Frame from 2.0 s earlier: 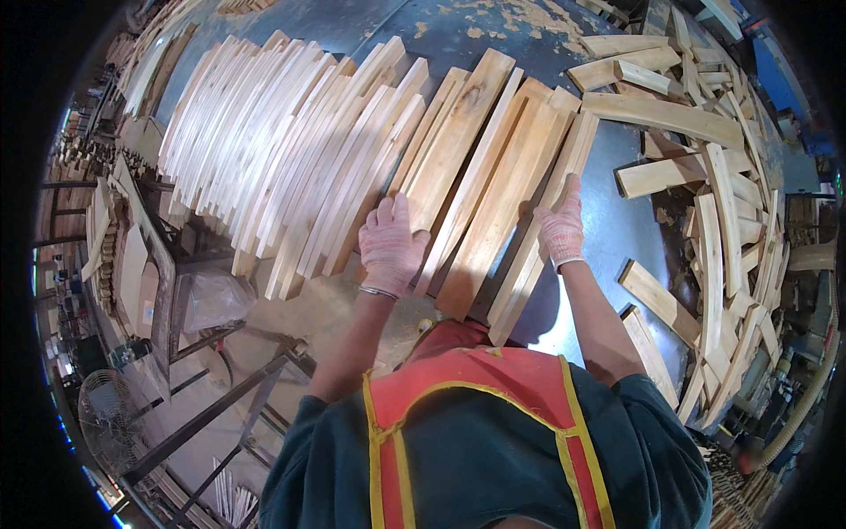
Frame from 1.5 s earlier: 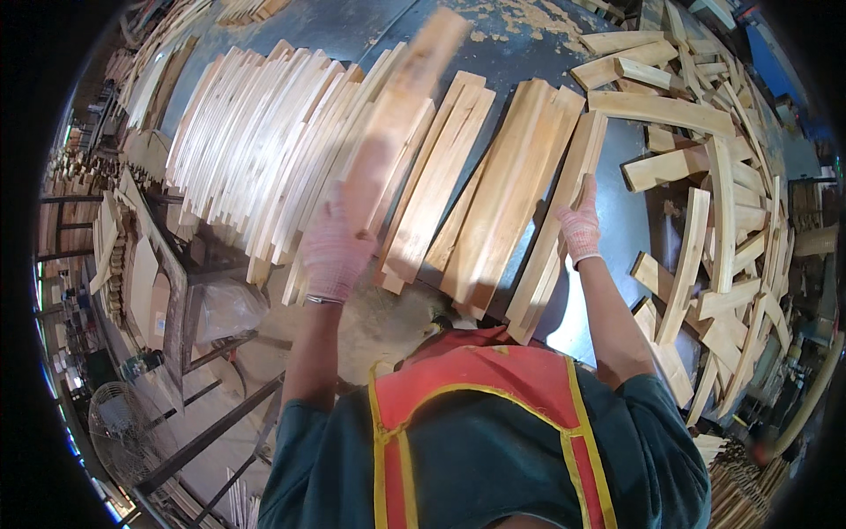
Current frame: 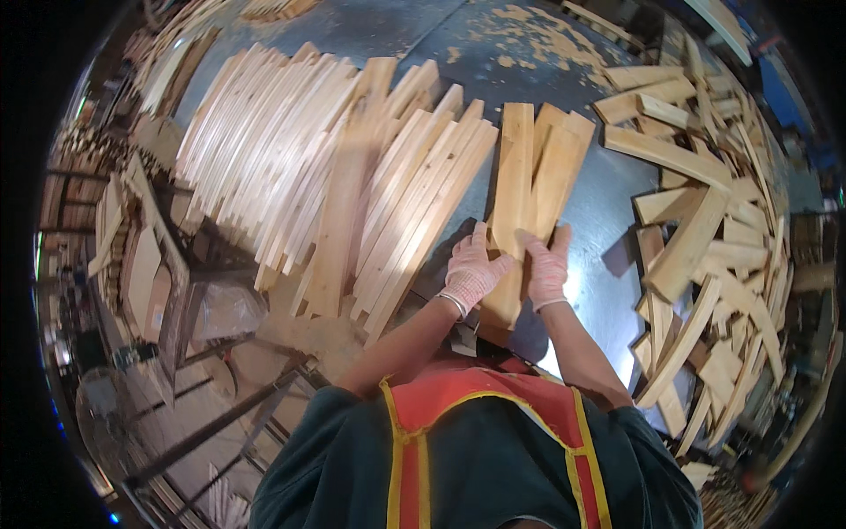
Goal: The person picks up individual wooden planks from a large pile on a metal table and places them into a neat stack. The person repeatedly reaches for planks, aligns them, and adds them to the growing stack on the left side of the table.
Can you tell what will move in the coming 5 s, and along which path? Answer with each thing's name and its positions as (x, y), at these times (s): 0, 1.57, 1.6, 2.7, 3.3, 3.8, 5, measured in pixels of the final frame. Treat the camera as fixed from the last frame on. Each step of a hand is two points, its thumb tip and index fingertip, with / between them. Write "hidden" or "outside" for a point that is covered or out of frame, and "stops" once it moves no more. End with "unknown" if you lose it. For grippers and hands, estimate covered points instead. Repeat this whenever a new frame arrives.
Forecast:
tan wooden plank: (549, 205) (464, 244) stops
knotted wooden plank: (350, 185) (350, 185) (350, 185) (337, 150) hidden hidden hidden
long curved wooden plank: (668, 155) (668, 155) (668, 155) (627, 270) (613, 202) (649, 522) hidden
left hand: (508, 258)/(475, 226) (366, 203)/(355, 189) (368, 201)/(357, 187) (295, 248)/(272, 207) (482, 356)/(493, 286) (547, 272)/(559, 231) (349, 321)/(333, 310)
right hand: (528, 236)/(553, 222) (421, 94)/(419, 89) (414, 93)/(413, 91) (523, 289)/(541, 268) (492, 340)/(544, 297) (645, 505)/(650, 510) (593, 316)/(628, 296)

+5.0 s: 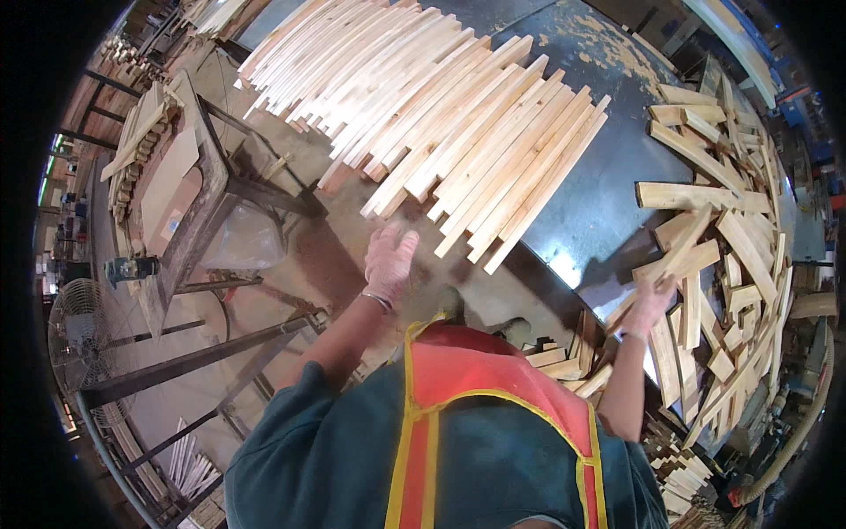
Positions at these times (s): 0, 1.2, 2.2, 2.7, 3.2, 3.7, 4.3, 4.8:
large bundle of planks: hidden (617, 138) (576, 193) (585, 190) (585, 190) (585, 190) (585, 190) (582, 199)
small bundle of planks: hidden hidden hidden (492, 147) (501, 156) (583, 11) (486, 131) (481, 133)
left hand: (419, 235)/(399, 226) (619, 130)/(574, 89) (373, 165)/(353, 151) (416, 209)/(420, 214) (517, 138)/(474, 119) (572, 25)/outside (436, 140)/(454, 119) (514, 225)/(511, 240)
right hand: (646, 275)/(672, 266) (658, 147)/(652, 144) (587, 195)/(604, 178) (514, 114)/(535, 121) (511, 131)/(537, 139) (578, 26)/(639, 14) (526, 168)/(534, 154) (621, 209)/(640, 214)

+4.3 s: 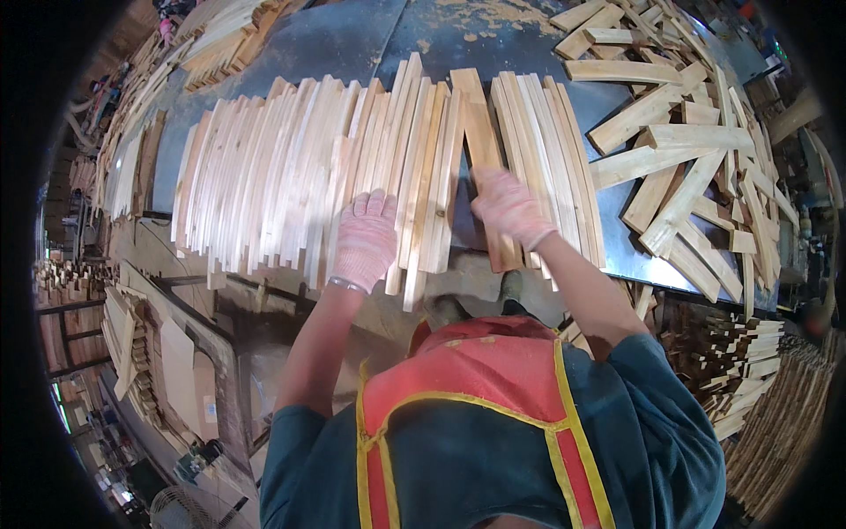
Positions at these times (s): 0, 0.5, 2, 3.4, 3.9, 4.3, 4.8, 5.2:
large bundle of planks: (549, 165) (559, 155) (288, 127) hidden hidden hidden hidden hidden
pale wooden plank: hidden hidden hidden (644, 154) (622, 169) (496, 145) (319, 153) (319, 156)
curved wooden plank: hidden hidden hidden (781, 196) (669, 204) (568, 139) (496, 133) (586, 125)
pale wooden plank: hidden hidden hidden hidden hidden hidden (442, 153) (481, 129)
smooth wooden plank: hidden hidden hidden (691, 74) (691, 74) (529, 62) (418, 63) (418, 63)
left hand: (387, 225)/(389, 196) (498, 246)/(503, 257) (309, 217)/(292, 194) (578, 191)/(585, 151) (563, 234)/(561, 193) (458, 244)/(452, 206) (303, 233)/(286, 204) (451, 182)/(431, 178)
right hand: (479, 196)/(476, 176) (579, 170)/(596, 160) (286, 177)/(297, 164) unknown

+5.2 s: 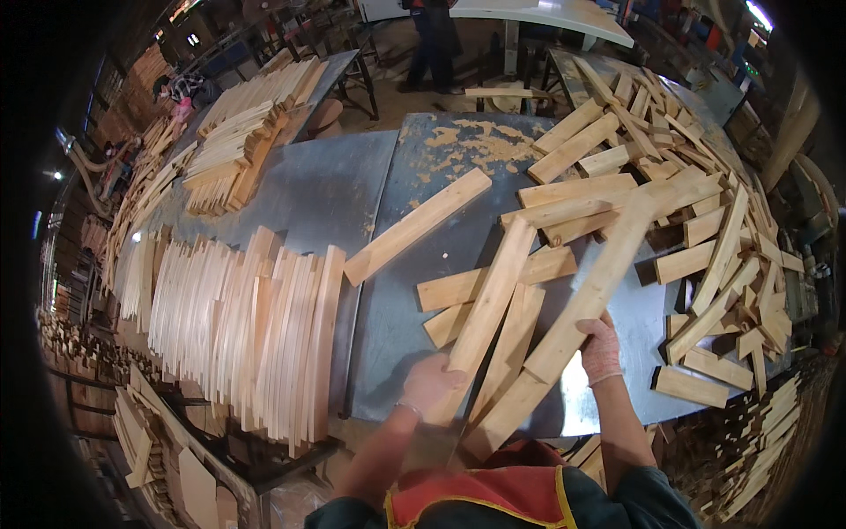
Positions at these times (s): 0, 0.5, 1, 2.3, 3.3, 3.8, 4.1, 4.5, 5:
curved wooden plank: (594, 284) (595, 286) (467, 279) hidden hidden hidden hidden hidden hidden
pale wooden plank: (486, 311) (514, 260) (481, 274) (496, 259) (364, 345) (368, 370) hidden hidden hidden
tan wooden plank: (509, 350) (509, 350) (397, 314) (322, 346) hidden hidden hidden hidden hidden
flat wooden plank: (513, 407) (513, 407) (513, 407) (513, 407) (513, 407) (484, 351) (475, 278) (453, 318) (411, 358)
flat wooden plank: (482, 280) (482, 280) (482, 280) (482, 280) (482, 280) (482, 280) (518, 280) (484, 329) (405, 365)
long wooden plank: hidden hidden hidden hidden hidden (658, 397) (710, 398) (665, 385) (532, 361)
left hand: (460, 371)/(440, 360) (464, 332)/(457, 288) (405, 391)/(398, 363) (442, 317)/(423, 274) (360, 415)/(331, 388) (495, 412)/(480, 373) (468, 341)/(461, 295) (458, 375)/(442, 336) (412, 412)/(416, 396)
right hand: (583, 325)/(586, 302) (556, 329)/(570, 306) (461, 331)/(467, 313) (660, 316)/(683, 311) (535, 342)/(544, 319) (656, 387)/(684, 379) (717, 373)/(742, 371) (671, 365)/(681, 360) (530, 338)/(539, 322)

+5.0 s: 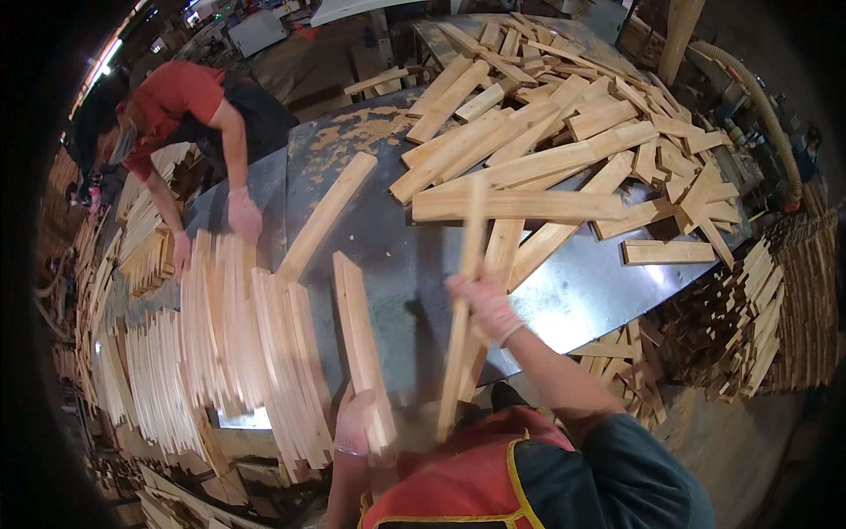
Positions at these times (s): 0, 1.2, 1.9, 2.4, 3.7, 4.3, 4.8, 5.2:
flat wooden plank: (360, 346) (328, 367) hidden hidden hidden hidden hidden hidden
long wooden plank: (463, 304) (438, 292) (333, 361) hidden hidden hidden hidden hidden
long wooden plank: (496, 271) (521, 260) (347, 350) (342, 355) hidden hidden hidden hidden
long knotted wooden plank: (509, 173) (509, 173) (509, 173) (426, 189) (427, 207) stops
wide wooden plank: hidden hidden hidden hidden (544, 274) (544, 274) (435, 304) (371, 348)
long wooden plank: hidden hidden hidden hidden (611, 255) (564, 245) (498, 189) (464, 232)
left hand: (370, 393)/(372, 377) (443, 388)/(422, 351) (376, 419)/(341, 397) (351, 396)/(326, 376) (385, 402)/(354, 374) (468, 365)/(443, 330) (435, 374)/(422, 362) (385, 400)/(352, 383)
right hand: (449, 282)/(457, 266) (512, 318)/(512, 288) (415, 301)/(410, 275) (477, 215)/(455, 182) (402, 395)/(389, 369) (562, 313)/(584, 287) (511, 226)/(505, 187) (508, 278)/(494, 277)

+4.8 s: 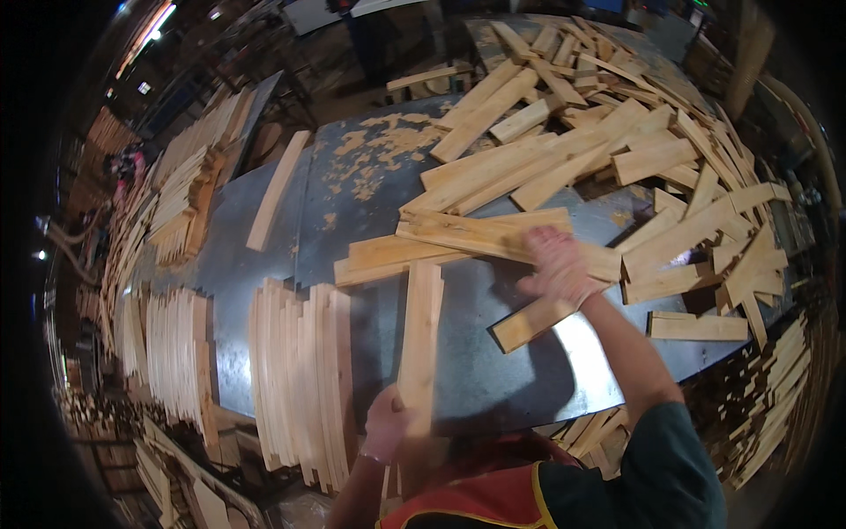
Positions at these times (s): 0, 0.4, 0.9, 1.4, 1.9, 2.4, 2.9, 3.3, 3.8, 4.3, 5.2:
wide wooden plank: (419, 357) (355, 381) (359, 396) hidden hidden hidden hidden hidden hidden hidden hidden
long wooden plank: (509, 242) (458, 291) (473, 344) (752, 400) hidden hidden hidden hidden hidden hidden hidden
pale wooden plank: hidden hidden (585, 298) (585, 298) (585, 298) (585, 298) (496, 348) (373, 366) (374, 384) (374, 384) hidden
tan wooden plank: hidden hidden hidden hidden (737, 276) (723, 304) (522, 344) (516, 348) (522, 353) (514, 279) (413, 272)
knotted wooden plank: hidden hidden hidden hidden (673, 272) (673, 272) (673, 272) (673, 272) (653, 322) (603, 343) (494, 359)
left hand: (416, 413)/(407, 398) (368, 423)/(338, 403) (444, 438)/(422, 402) (506, 411)/(503, 371) (614, 384)/(617, 332) (529, 407)/(521, 358) (501, 410)/(467, 365) (372, 427)/(352, 403) (485, 455)/(467, 452) (502, 379)/(464, 333) (470, 468)/(441, 427)
right hand: (525, 278)/(525, 232) (504, 342)/(496, 328) (469, 418)/(475, 385) (688, 421)/(692, 416) (739, 328)/(737, 327) (704, 345)/(696, 333) (487, 467)/(485, 439) (677, 324)/(689, 313) (673, 292)/(676, 290) (590, 371)/(589, 353) (471, 413)/(473, 400)

